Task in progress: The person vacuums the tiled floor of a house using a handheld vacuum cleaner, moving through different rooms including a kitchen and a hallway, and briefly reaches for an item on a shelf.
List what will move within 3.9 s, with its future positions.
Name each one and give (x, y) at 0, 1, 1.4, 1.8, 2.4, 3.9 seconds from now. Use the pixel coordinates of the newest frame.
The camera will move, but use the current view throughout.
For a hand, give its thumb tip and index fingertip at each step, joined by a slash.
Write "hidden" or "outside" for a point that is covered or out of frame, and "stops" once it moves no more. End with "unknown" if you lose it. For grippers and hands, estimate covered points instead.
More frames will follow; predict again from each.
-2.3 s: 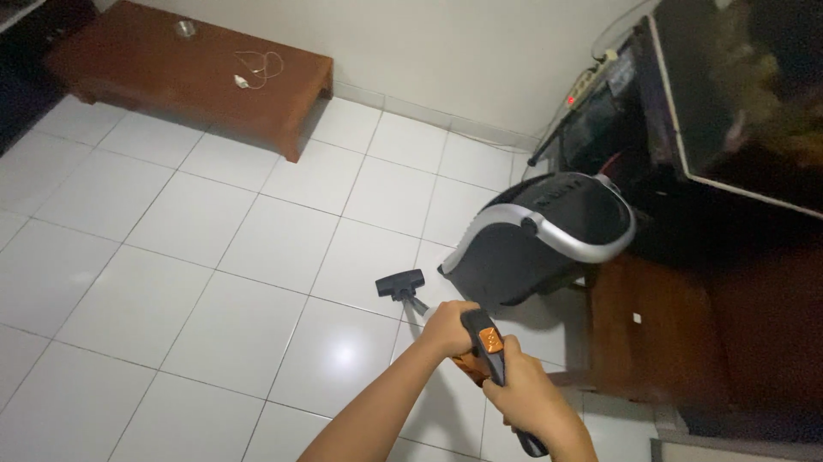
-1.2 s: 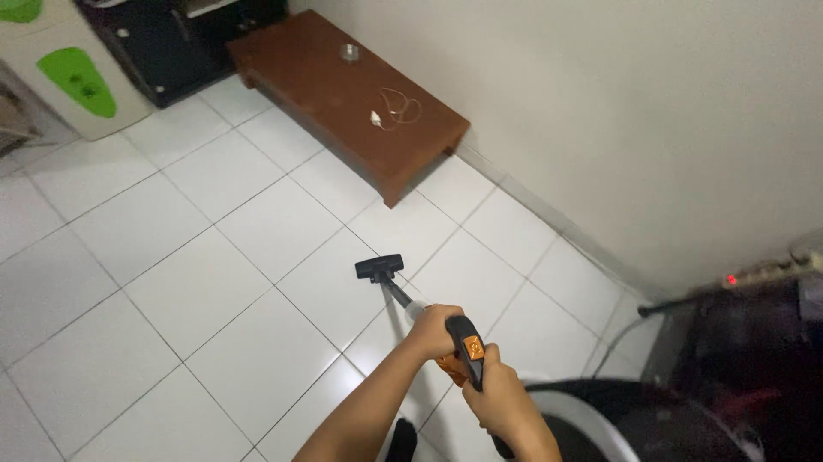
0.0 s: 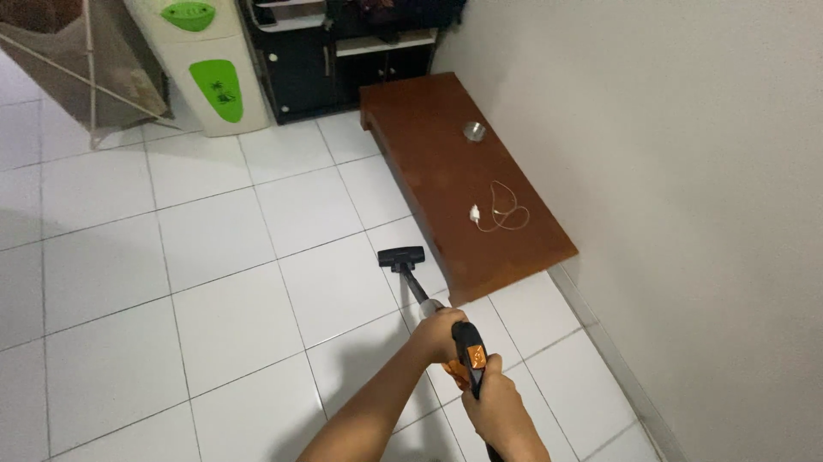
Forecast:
black and orange stick vacuum cleaner: (457, 349) (450, 193) (438, 152) (407, 101) (387, 75) (287, 5)
left hand: (467, 346)/(466, 330) (463, 190)/(451, 187) (439, 159)/(439, 143) (411, 112)/(408, 98) (389, 85)/(387, 76) (285, 1)/(276, 5)
right hand: (473, 389)/(488, 371) (469, 215)/(475, 199) (455, 169)/(463, 160) (422, 110)/(429, 100) (399, 81)/(406, 73) (311, 2)/outside

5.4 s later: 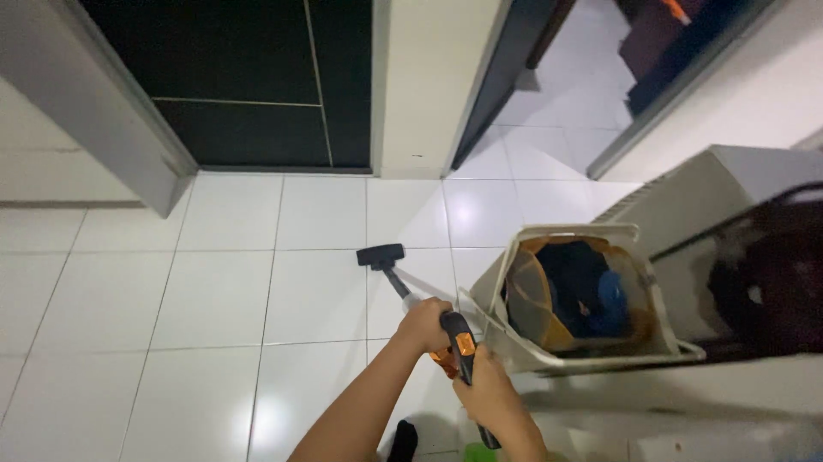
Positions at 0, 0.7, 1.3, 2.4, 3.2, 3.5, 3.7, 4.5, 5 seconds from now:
black and orange stick vacuum cleaner: (447, 334) (416, 216) (391, 147) (280, 89) (127, 108) (81, 101) (49, 99) outside outside
left hand: (450, 334)/(450, 315) (419, 220)/(414, 210) (394, 147)/(385, 146) (284, 92)/(273, 93) (138, 117)/(112, 115) (89, 110)/(59, 108) (60, 111)/(36, 109) outside outside
right hand: (460, 379)/(474, 361) (431, 237)/(440, 219) (416, 155)/(420, 149) (305, 84)/(299, 76) (139, 104)/(144, 87) (97, 94)/(100, 82) (65, 92)/(63, 77) outside outside

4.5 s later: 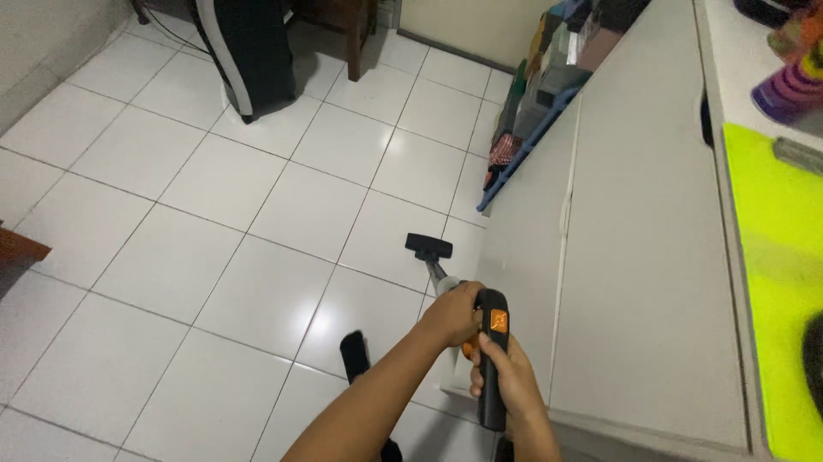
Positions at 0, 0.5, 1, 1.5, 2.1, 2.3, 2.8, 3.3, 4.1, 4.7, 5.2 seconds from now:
black and orange stick vacuum cleaner: (484, 318) (460, 182) (462, 126) (482, 56) (502, 5) outside outside outside outside outside outside
left hand: (482, 312)/(481, 293) (461, 185)/(464, 172) (463, 130)/(467, 119) (482, 64)/(484, 57) (504, 12)/(507, 5) outside outside outside outside outside outside
right hand: (482, 337)/(480, 341) (454, 183)/(451, 195) (455, 122)/(454, 135) (478, 49)/(476, 59) (496, 1)/(495, 10) outside outside outside outside outside outside

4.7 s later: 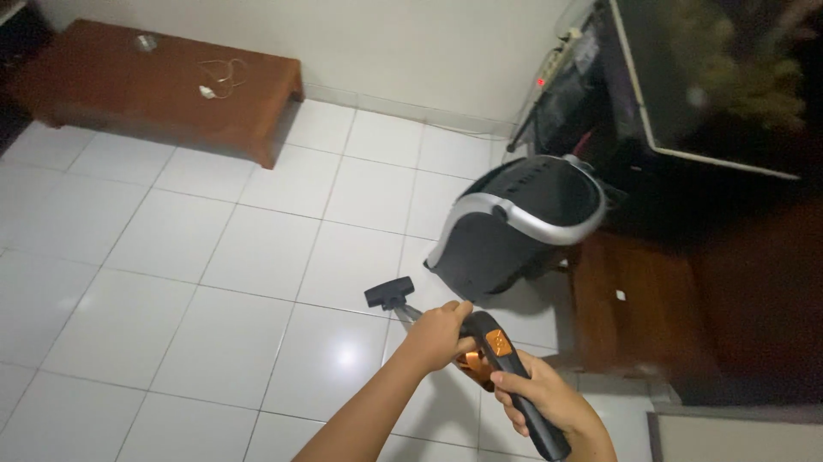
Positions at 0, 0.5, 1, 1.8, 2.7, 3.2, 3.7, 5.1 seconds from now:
black and orange stick vacuum cleaner: (476, 344) (405, 286) (382, 194) (318, 120) (211, 55) (149, 14) (99, 8) outside
left hand: (472, 343)/(464, 316) (407, 284)/(404, 263) (383, 198)/(377, 182) (319, 128)/(307, 113) (216, 60)/(205, 57) (160, 28)/(143, 20) (105, 15)/(86, 8) outside
right hand: (492, 374)/(488, 368) (407, 315)/(411, 307) (389, 211)/(395, 213) (328, 121)/(330, 125) (211, 47)/(227, 49) (148, 1)/(164, 0) (107, 2)/outside outside

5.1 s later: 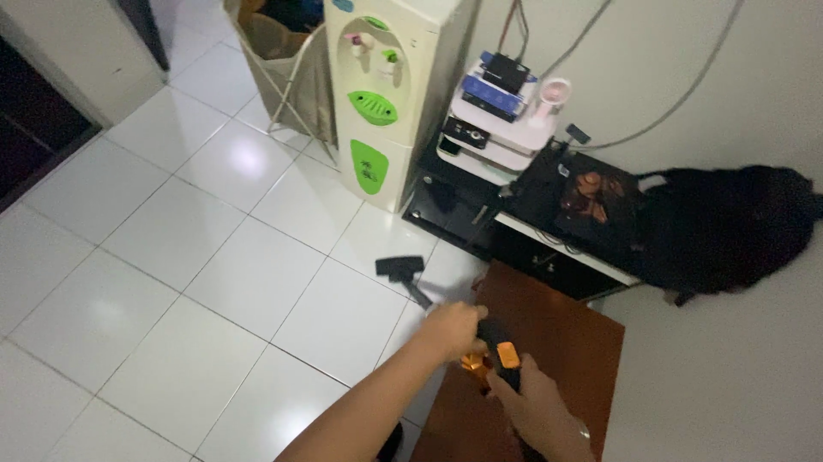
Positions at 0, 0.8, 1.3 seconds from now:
black and orange stick vacuum cleaner: (484, 344) (448, 228) (357, 161)
left hand: (483, 351)/(481, 320) (451, 234)/(440, 220) (357, 168)/(342, 149)
right hand: (488, 369)/(502, 372) (464, 250)/(471, 232) (363, 171)/(375, 166)

